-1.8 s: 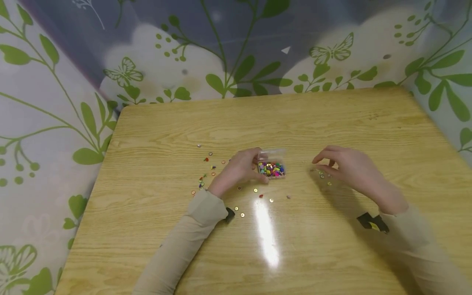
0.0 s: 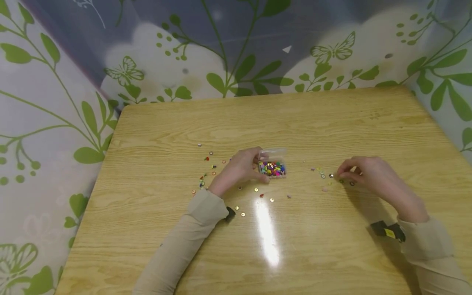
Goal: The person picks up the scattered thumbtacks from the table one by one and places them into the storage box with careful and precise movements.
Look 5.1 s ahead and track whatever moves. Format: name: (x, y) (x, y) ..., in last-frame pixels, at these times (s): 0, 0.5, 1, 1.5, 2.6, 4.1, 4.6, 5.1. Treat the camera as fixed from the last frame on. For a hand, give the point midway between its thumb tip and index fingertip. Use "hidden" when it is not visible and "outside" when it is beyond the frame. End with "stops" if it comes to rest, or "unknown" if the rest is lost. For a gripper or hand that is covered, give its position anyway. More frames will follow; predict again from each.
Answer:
green thumbtack: (339, 175) (322, 170) (300, 172) (285, 171) (278, 164) hidden hidden hidden
shiny green thumbtack: (341, 181) hidden hidden hidden hidden (343, 179) (338, 179) (333, 168)
right hand: (334, 174) (319, 170) (298, 172) (285, 171) (278, 164) (333, 180) (332, 179) (329, 169)

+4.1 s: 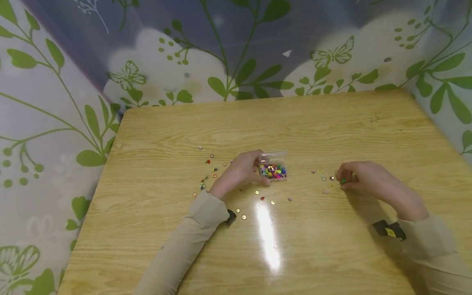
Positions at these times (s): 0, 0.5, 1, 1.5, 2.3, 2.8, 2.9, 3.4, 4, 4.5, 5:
shiny green thumbtack: (343, 181) (339, 181) (334, 171) (312, 170) (282, 167) (275, 166) (275, 165) hidden hidden hidden hidden
right hand: (333, 183) (332, 181) (330, 171) (311, 171) (281, 169) (276, 167) (276, 166) (282, 166) (322, 180) (334, 183) (334, 177)

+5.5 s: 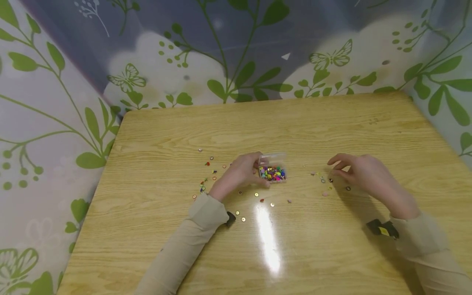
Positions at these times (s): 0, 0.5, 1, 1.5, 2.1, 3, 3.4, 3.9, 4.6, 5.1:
green thumbtack: (330, 169) (308, 171) (287, 171) (282, 166) hidden hidden hidden hidden hidden hidden
dark metallic thumbtack: (348, 188) (348, 188) (348, 188) (348, 188) (348, 188) (348, 188) (348, 188) (346, 187) (326, 169) (297, 164)
right hand: (326, 169) (304, 171) (288, 172) (283, 167) (279, 164) (330, 185) (340, 188) (340, 185) (321, 170) (295, 166)

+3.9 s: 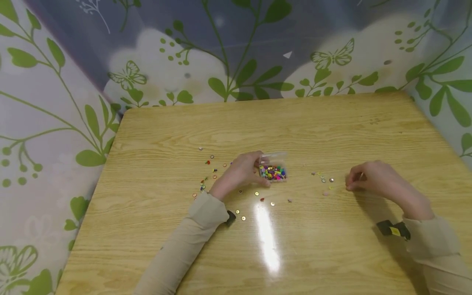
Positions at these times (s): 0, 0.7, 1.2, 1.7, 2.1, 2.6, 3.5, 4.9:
dark metallic thumbtack: (347, 187) (327, 168) (298, 164) (280, 160) (276, 163) hidden hidden hidden
silver-blue thumbtack: (324, 180) (324, 180) (324, 180) hidden hidden hidden (322, 178) (308, 169)
right hand: (341, 185) (322, 170) (296, 165) (281, 163) (276, 164) (279, 163) (314, 174) (304, 170)

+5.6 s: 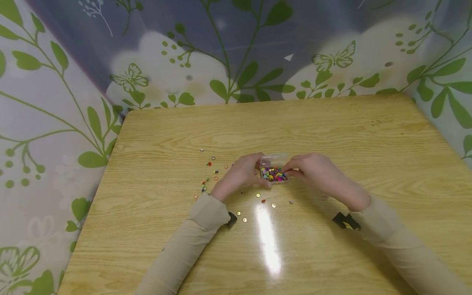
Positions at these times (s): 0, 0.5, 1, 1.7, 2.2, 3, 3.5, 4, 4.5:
shiny gold thumbtack: hidden hidden hidden hidden (330, 186) (338, 190) (330, 178) (316, 175) (289, 170)
right hand: (283, 172) (278, 167) (277, 167) (310, 178) (325, 189) (333, 188) (328, 178) (313, 175) (287, 172)

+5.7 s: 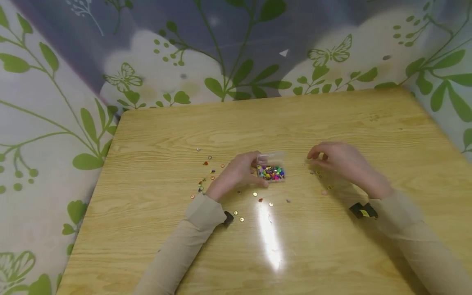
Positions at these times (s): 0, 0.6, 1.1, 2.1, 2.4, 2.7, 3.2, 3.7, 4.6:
yellow thumbtack: (308, 160) (309, 155) (288, 160) hidden hidden hidden hidden hidden hidden
pink thumbtack: (324, 193) (324, 193) (324, 193) (324, 193) (324, 193) (323, 194) (308, 172) (285, 165) hidden
right hand: (307, 161) (306, 158) (287, 161) (319, 171) (319, 192) (319, 193) (307, 172) (284, 165) (321, 174)

